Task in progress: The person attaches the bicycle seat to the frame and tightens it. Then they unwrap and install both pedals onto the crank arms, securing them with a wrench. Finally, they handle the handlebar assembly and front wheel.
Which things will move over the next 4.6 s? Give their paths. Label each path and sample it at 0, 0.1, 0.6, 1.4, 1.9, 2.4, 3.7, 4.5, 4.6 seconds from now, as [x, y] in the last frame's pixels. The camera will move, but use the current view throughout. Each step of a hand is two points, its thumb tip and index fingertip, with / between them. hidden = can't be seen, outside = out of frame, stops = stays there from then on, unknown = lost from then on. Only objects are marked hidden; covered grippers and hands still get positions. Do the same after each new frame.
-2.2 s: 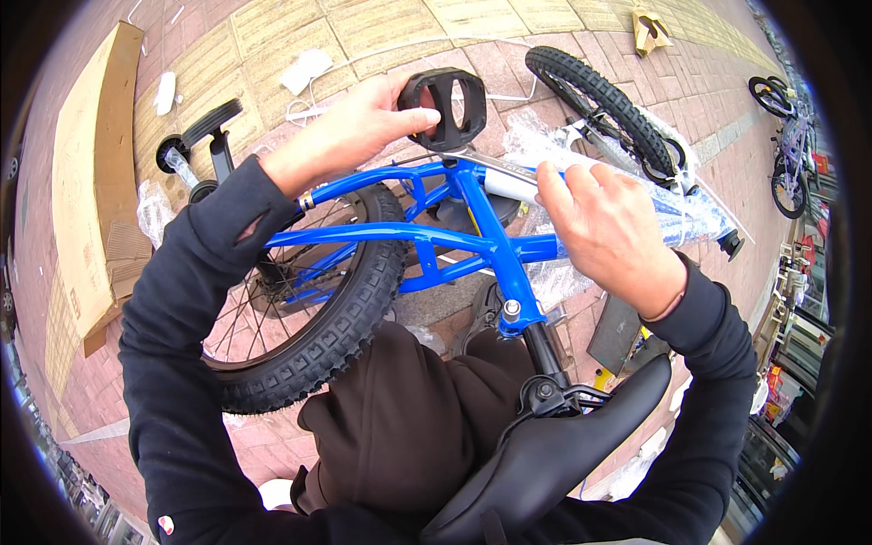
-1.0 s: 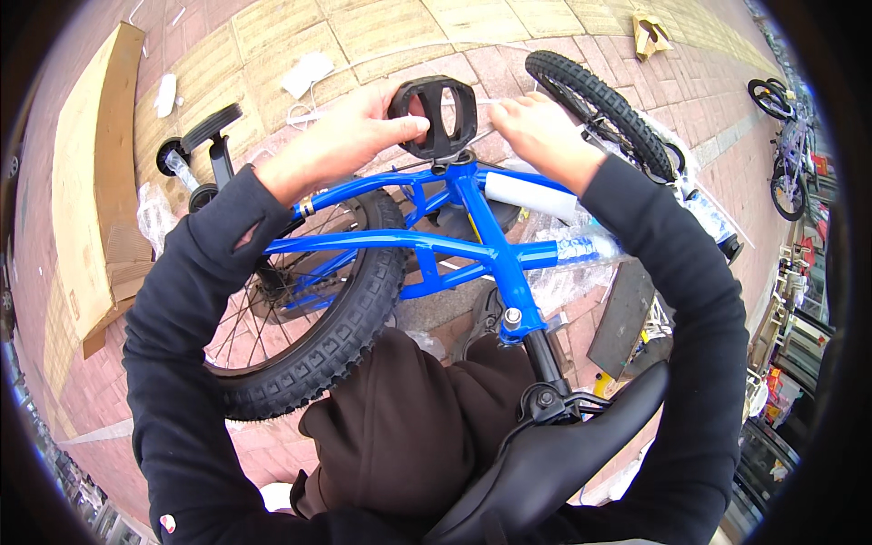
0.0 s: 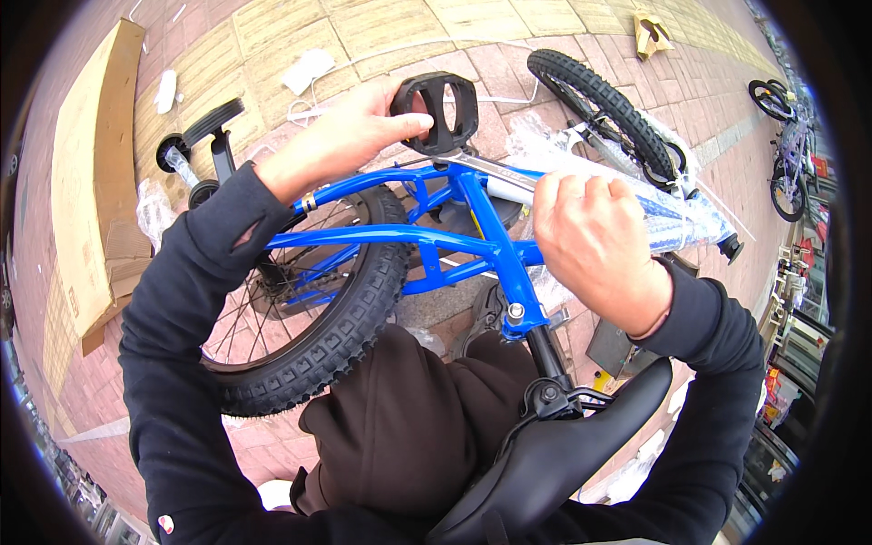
blue children's bicycle: [496, 245] [495, 246] [490, 236] [495, 262] [491, 265] [477, 254] stops
flat silver wrench: [501, 173] [496, 174] [475, 136] [416, 148] hidden hidden hidden [578, 317] hidden
left hand: [429, 121]/[424, 119] [422, 121]/[420, 118] [415, 116]/[415, 107] [588, 444]/[591, 433] [585, 441]/[572, 439] [577, 451]/[567, 449] [548, 452]/[559, 440] [450, 507]/[445, 459] [449, 501]/[412, 456]
right hand: [564, 203]/[573, 204] [558, 204]/[564, 201] [506, 136]/[501, 128] [427, 160]/[450, 152] [422, 109]/[443, 116] [413, 86]/[418, 85] [458, 91]/[456, 93] [581, 334]/[582, 330] [587, 302]/[596, 285]

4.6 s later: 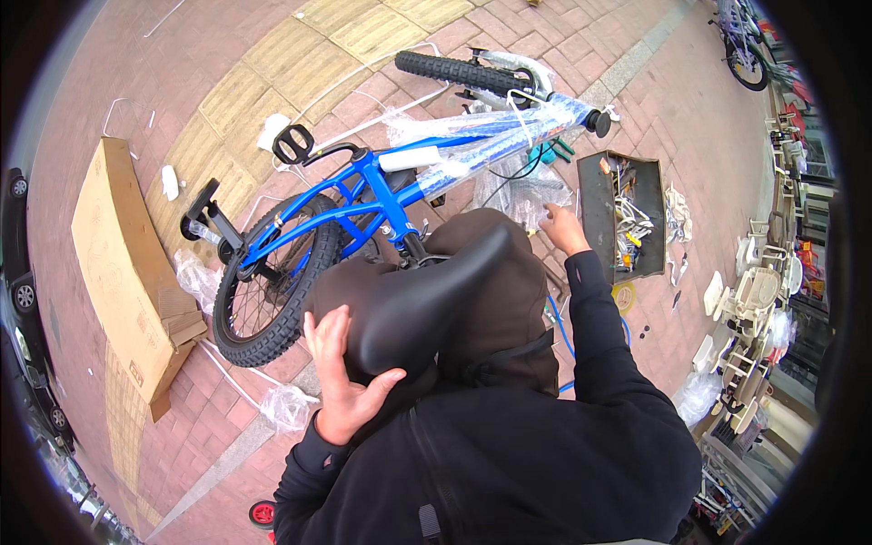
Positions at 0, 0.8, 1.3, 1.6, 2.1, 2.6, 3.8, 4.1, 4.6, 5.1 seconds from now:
blue children's bicycle: [388, 202] [317, 119] [333, 103] [359, 65] [363, 63] [363, 63] [375, 49] [405, 24] [414, 15] [414, 15]
left hand: [407, 372]/[348, 313] [163, 172]/[178, 139] [212, 119]/[224, 93] [237, 37]/[253, 21] [436, 64]/[447, 71] [507, 65]/[511, 71] [233, 22]/outside outside [540, 129]/[515, 92] [549, 129]/[533, 143]
right hand: [540, 222]/[546, 206] outside [536, 10]/[549, 3] [555, 21]/[570, 16] [582, 71]/[595, 59] [528, 119]/[531, 131] [555, 48]/[568, 38] [569, 54]/[582, 47] [646, 91]/[650, 92] [637, 69]/[634, 65]

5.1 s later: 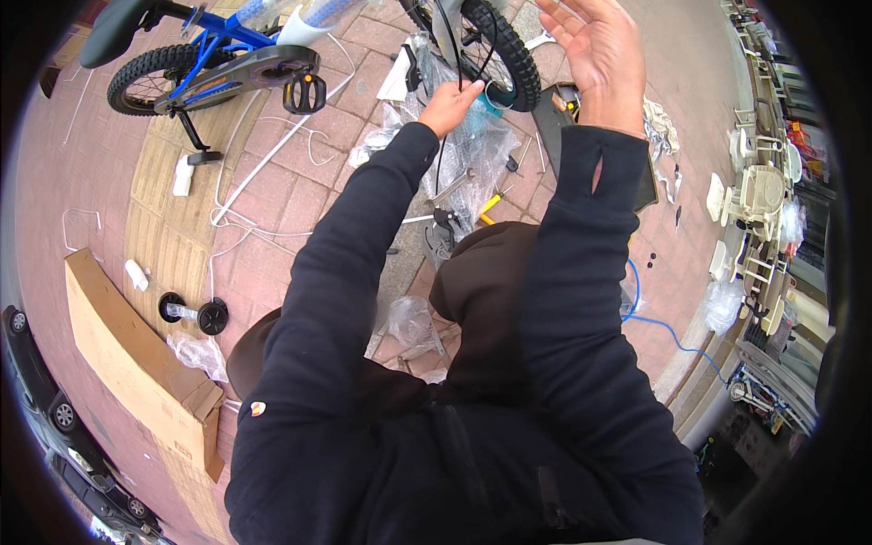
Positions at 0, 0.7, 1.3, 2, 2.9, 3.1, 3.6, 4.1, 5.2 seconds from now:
blue children's bicycle: [252, 30] [252, 30] [252, 30] [252, 30] [229, 84] [186, 131] [161, 153] [164, 144] [169, 161]
bubble-wrapped black handlebar: [456, 157] [363, 216] [311, 229] [229, 235] [158, 364] [175, 383] [174, 386] [180, 372] [181, 383]
left hand: [481, 84]/[468, 105] [381, 47]/[371, 66] [292, 123]/[284, 85] [191, 203]/[194, 208] [116, 363]/[112, 363] [131, 398]/[129, 395] [136, 402]/[136, 396] [140, 385]/[143, 378] [139, 385]/[142, 381]
right hand: outside [595, 82]/[586, 69] [308, 127]/[316, 170] [449, 65]/[450, 39] [406, 86]/[418, 81] [337, 172]/[343, 160] [298, 247]/[302, 222] [306, 235]/[305, 206] [298, 266]/[316, 210]

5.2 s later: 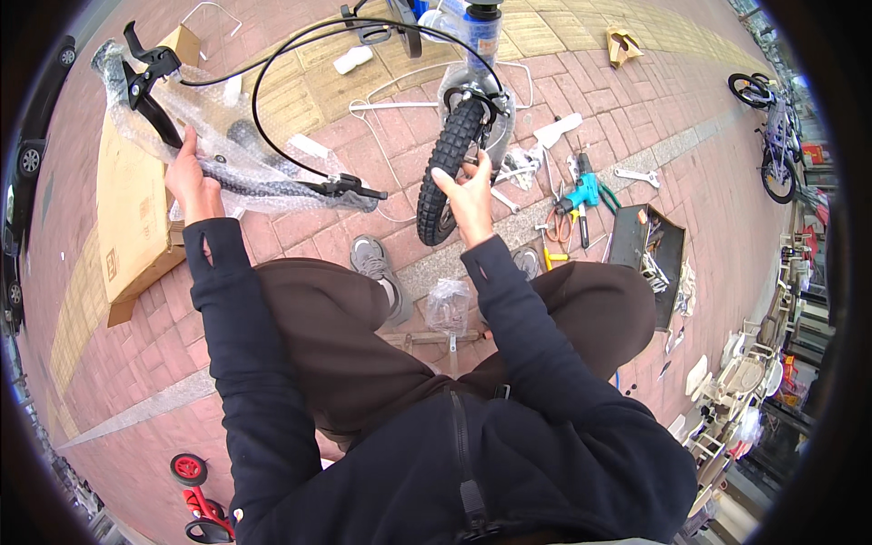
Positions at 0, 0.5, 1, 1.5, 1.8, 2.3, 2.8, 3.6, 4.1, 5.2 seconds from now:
blue children's bicycle: [447, 25] [440, 24] [445, 27] [435, 20] [430, 32] [442, 29] [453, 44] [444, 55] [447, 70] [447, 70]
bubble-wrapped black handlebar: [218, 174] [237, 152] [255, 165] [273, 171] [279, 162] [307, 133] stops
small black axle cap: hidden hidden hidden [442, 161] [442, 161] [442, 161] [442, 161] [429, 164] [393, 153] hidden
left hand: [192, 126]/[191, 131] [209, 104]/[210, 108] [232, 127]/[237, 132] [277, 136]/[262, 147] [310, 129]/[297, 140] [455, 155]/[477, 151] [433, 162]/[420, 153] [421, 193]/[428, 173] [382, 152]/[366, 151] [398, 179]/[393, 174]
right hand: [445, 171]/[482, 151] [479, 149]/[481, 135] [470, 172]/[476, 156] [485, 207]/[485, 181] [455, 190]/[461, 148] [470, 168]/[472, 138] [478, 166]/[495, 139] [470, 172]/[488, 144] [508, 131]/[512, 133] [539, 295]/[539, 291]

